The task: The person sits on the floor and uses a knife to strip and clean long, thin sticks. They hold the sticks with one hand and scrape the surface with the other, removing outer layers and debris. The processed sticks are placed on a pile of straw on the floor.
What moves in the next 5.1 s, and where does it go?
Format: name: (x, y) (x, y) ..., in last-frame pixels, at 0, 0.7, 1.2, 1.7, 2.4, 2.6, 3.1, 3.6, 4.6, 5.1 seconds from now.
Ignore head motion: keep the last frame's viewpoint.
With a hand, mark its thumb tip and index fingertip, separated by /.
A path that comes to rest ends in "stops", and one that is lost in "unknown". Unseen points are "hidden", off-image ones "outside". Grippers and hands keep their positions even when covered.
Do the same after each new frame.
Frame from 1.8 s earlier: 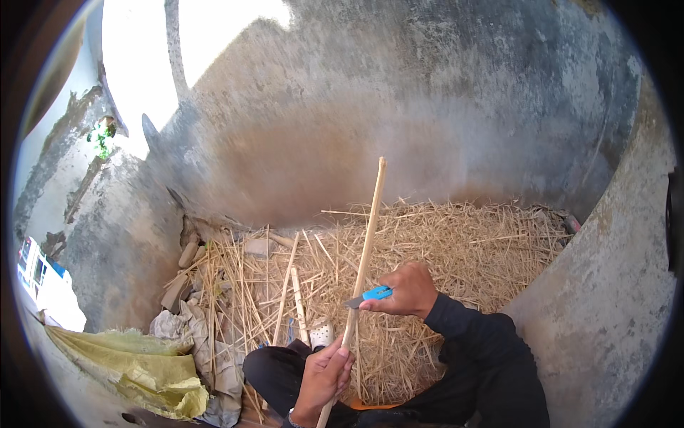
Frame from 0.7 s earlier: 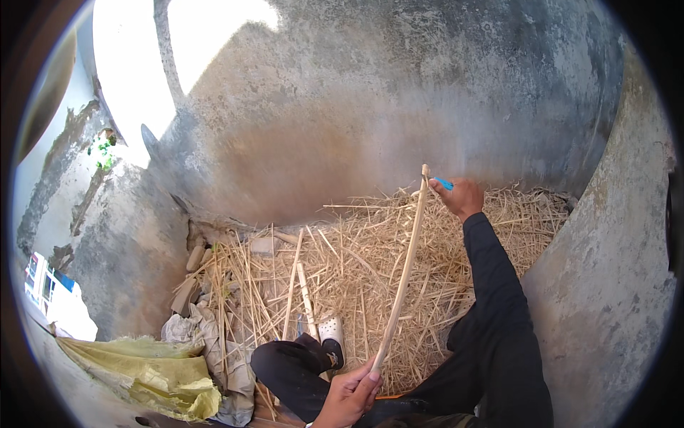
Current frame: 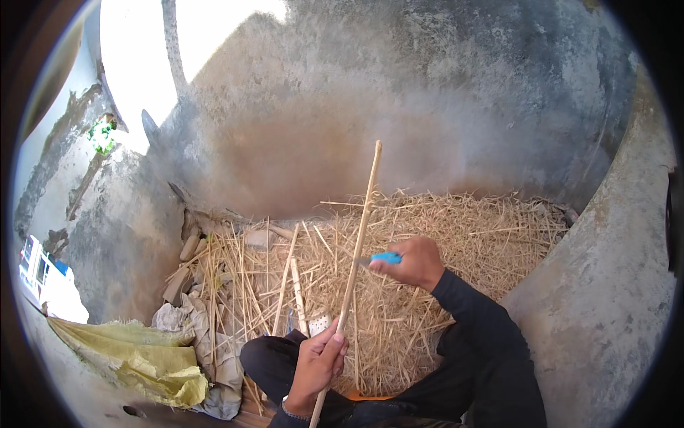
long bamboo strip: (352, 281) (347, 285) (361, 292) (372, 299) (351, 305) (344, 290) (343, 292) (345, 293) (369, 305) (342, 294)
blue utility knife: (383, 259) (358, 288) (393, 232) (407, 211) (421, 208) (425, 207) (366, 275) (371, 267) (467, 185) (368, 279)
left hand: (339, 336)/(343, 317) (341, 341)/(340, 322) (352, 355)/(351, 335) (357, 370)/(357, 347) (328, 388)/(337, 375) (327, 348)/(340, 337) (328, 333)/(347, 322) (327, 336)/(349, 328) (339, 368)/(360, 364) (321, 344)/(344, 337)
right hand: (370, 270)/(399, 266) (349, 298)/(380, 282) (380, 240)/(407, 241) (393, 216)/(420, 220) (455, 183)/(467, 198) (407, 202)/(429, 223) (355, 282)/(389, 272) (359, 282)/(394, 266) (459, 176)/(472, 200) (355, 301)/(386, 285)

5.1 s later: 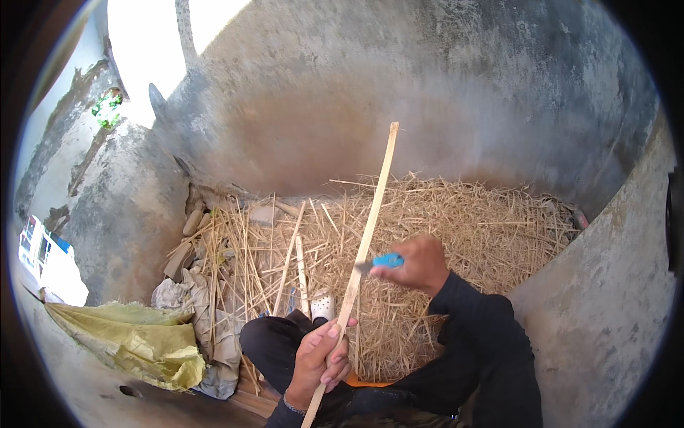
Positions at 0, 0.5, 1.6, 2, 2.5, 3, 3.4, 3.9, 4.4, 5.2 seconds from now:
long bamboo strip: (356, 276) (352, 269) (413, 304) (352, 283) (353, 271) (373, 284) (420, 301) (359, 276) (355, 274) (398, 291)
blue utility knife: (384, 261) (373, 280) (410, 233) (421, 218) (377, 271) (416, 212) (486, 177) (390, 252) (388, 248) (459, 173)
left hand: (332, 327)/(355, 321) (329, 329)/(353, 322) (359, 384)/(378, 384) (334, 339)/(350, 332) (330, 334)/(351, 324) (347, 350)/(366, 344) (363, 385)/(379, 376) (335, 341)/(354, 331) (331, 344)/(350, 337) (358, 373)/(374, 366)
right hand: (369, 283)/(400, 269) (361, 295)/(394, 276) (482, 170)/(491, 193) (405, 221)/(429, 231) (365, 285)/(397, 269) (399, 223)/(425, 229) (473, 162)/(482, 189) (378, 264)/(411, 254) (375, 253)/(405, 254) (445, 171)/(458, 182)

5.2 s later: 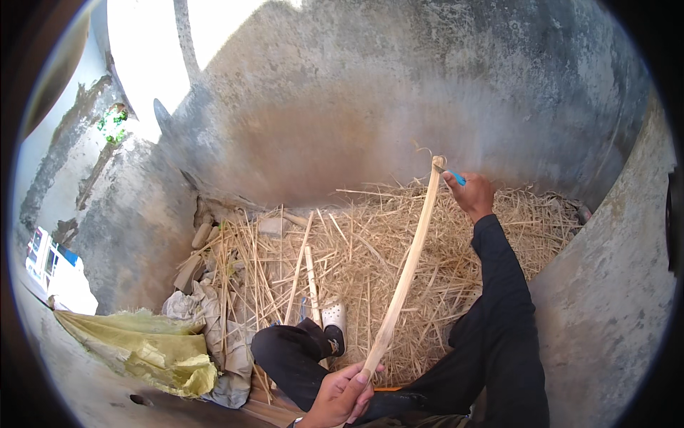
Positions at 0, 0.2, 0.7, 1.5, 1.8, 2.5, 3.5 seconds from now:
long bamboo strip: (401, 293) (393, 297) (363, 276) (374, 272) (382, 278) (367, 282) (355, 279)
blue utility knife: (455, 177) (457, 175) (393, 274) (408, 226) (429, 194) (392, 260) (383, 258)
left hand: (365, 374)/(381, 367) (362, 374)/(377, 370) (344, 340)/(360, 331) (352, 342)/(368, 335) (354, 356)/(370, 347) (345, 349)/(361, 344) (330, 338)/(353, 334)
right hand: (441, 175)/(455, 185) (446, 171)/(464, 186) (383, 290)/(413, 277) (395, 240)/(428, 231) (414, 198)/(441, 204) (381, 273)/(414, 263) (369, 273)/(401, 264)

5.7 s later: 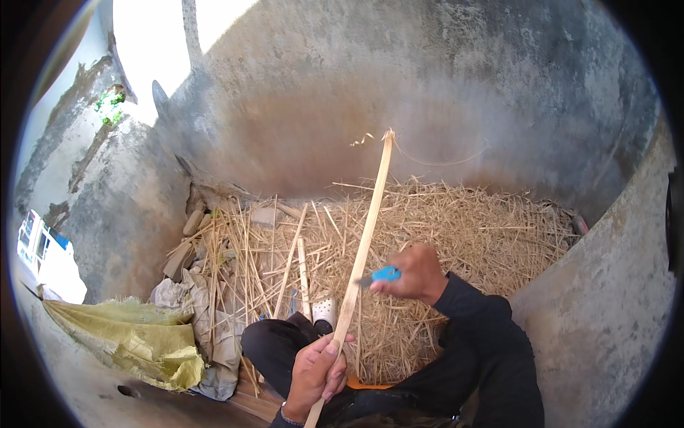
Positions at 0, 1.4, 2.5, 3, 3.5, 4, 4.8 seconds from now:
long bamboo strip: (355, 280) (373, 291) (387, 285) (385, 284) (363, 289) (369, 281) (371, 285)
blue utility knife: (382, 275) (429, 208) (429, 212) (430, 213) (410, 239) (390, 277) (405, 238)
left hand: (334, 344)/(354, 338) (348, 357)/(365, 349) (353, 357)/(370, 351) (351, 365)/(368, 359) (343, 358)/(360, 350) (345, 354)/(359, 349) (346, 361)/(361, 354)
right hand: (372, 289)/(403, 274) (412, 213)/(434, 226) (407, 230)/(435, 237) (416, 218)/(441, 224) (404, 247)/(430, 249) (379, 279)/(412, 272) (391, 253)/(414, 247)

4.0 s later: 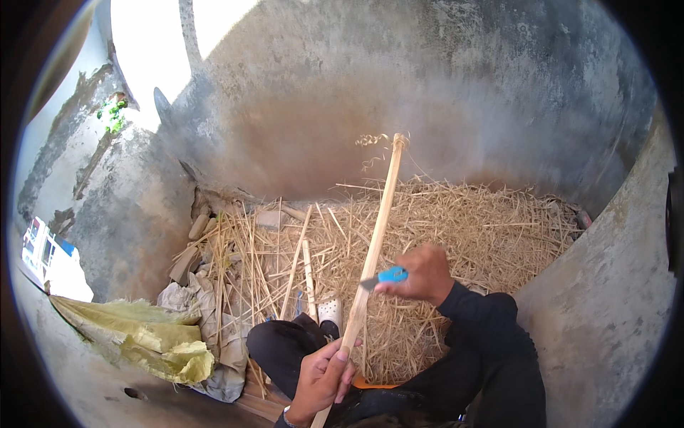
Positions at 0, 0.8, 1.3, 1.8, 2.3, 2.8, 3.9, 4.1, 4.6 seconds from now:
long bamboo strip: (367, 280) (369, 285) (390, 297) (365, 289) (362, 284) (375, 293) (370, 297) (394, 300) (365, 289)
blue utility knife: (388, 276) (402, 237) (448, 180) (383, 295) (384, 282) (413, 214) (408, 225) (458, 185) (391, 261)
left hand: (344, 352)/(359, 347) (345, 360)/(361, 352) (358, 374)/(372, 365) (346, 357)/(359, 349) (343, 354)/(355, 344) (346, 359)/(361, 349) (348, 369)/(361, 359) (361, 377)/(374, 367) (349, 355)/(360, 346)
right hand: (377, 278)/(410, 271) (388, 252)/(412, 246) (433, 179)/(448, 192) (375, 305)/(406, 287) (371, 301)/(404, 280) (389, 236)/(421, 241) (399, 224)/(420, 233) (441, 176)/(457, 203) (379, 274)/(409, 270)

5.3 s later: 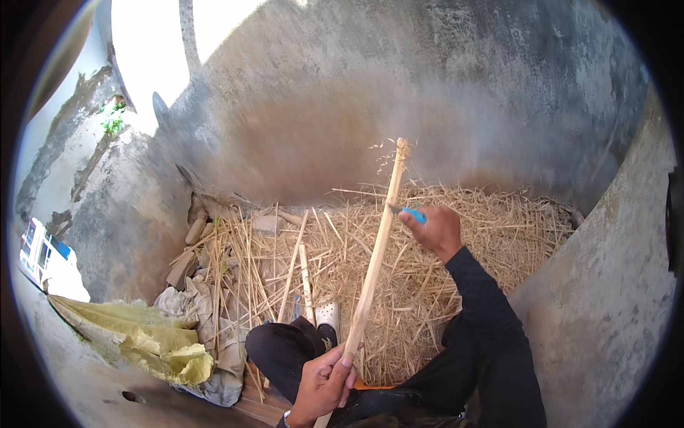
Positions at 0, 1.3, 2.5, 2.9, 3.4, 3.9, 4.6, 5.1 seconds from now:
long bamboo strip: (371, 282) (357, 285) (359, 285) (358, 285) (365, 293) (366, 285) (362, 283) (369, 291)
blue utility knife: (413, 214) (376, 279) (382, 271) (378, 268) (397, 229) (384, 255) (383, 278) (405, 223)
left hand: (350, 353)/(362, 344) (343, 352)/(353, 340) (348, 351)/(348, 328) (346, 355)/(345, 331) (349, 367)/(353, 343) (350, 363)/(351, 340) (341, 357)/(352, 338) (347, 368)/(356, 347)
right hand: (396, 227)/(422, 237) (366, 280)/(397, 275) (369, 282)/(401, 269) (364, 274)/(398, 265) (385, 240)/(415, 244) (375, 257)/(402, 253) (372, 281)/(404, 274) (388, 233)/(413, 240)

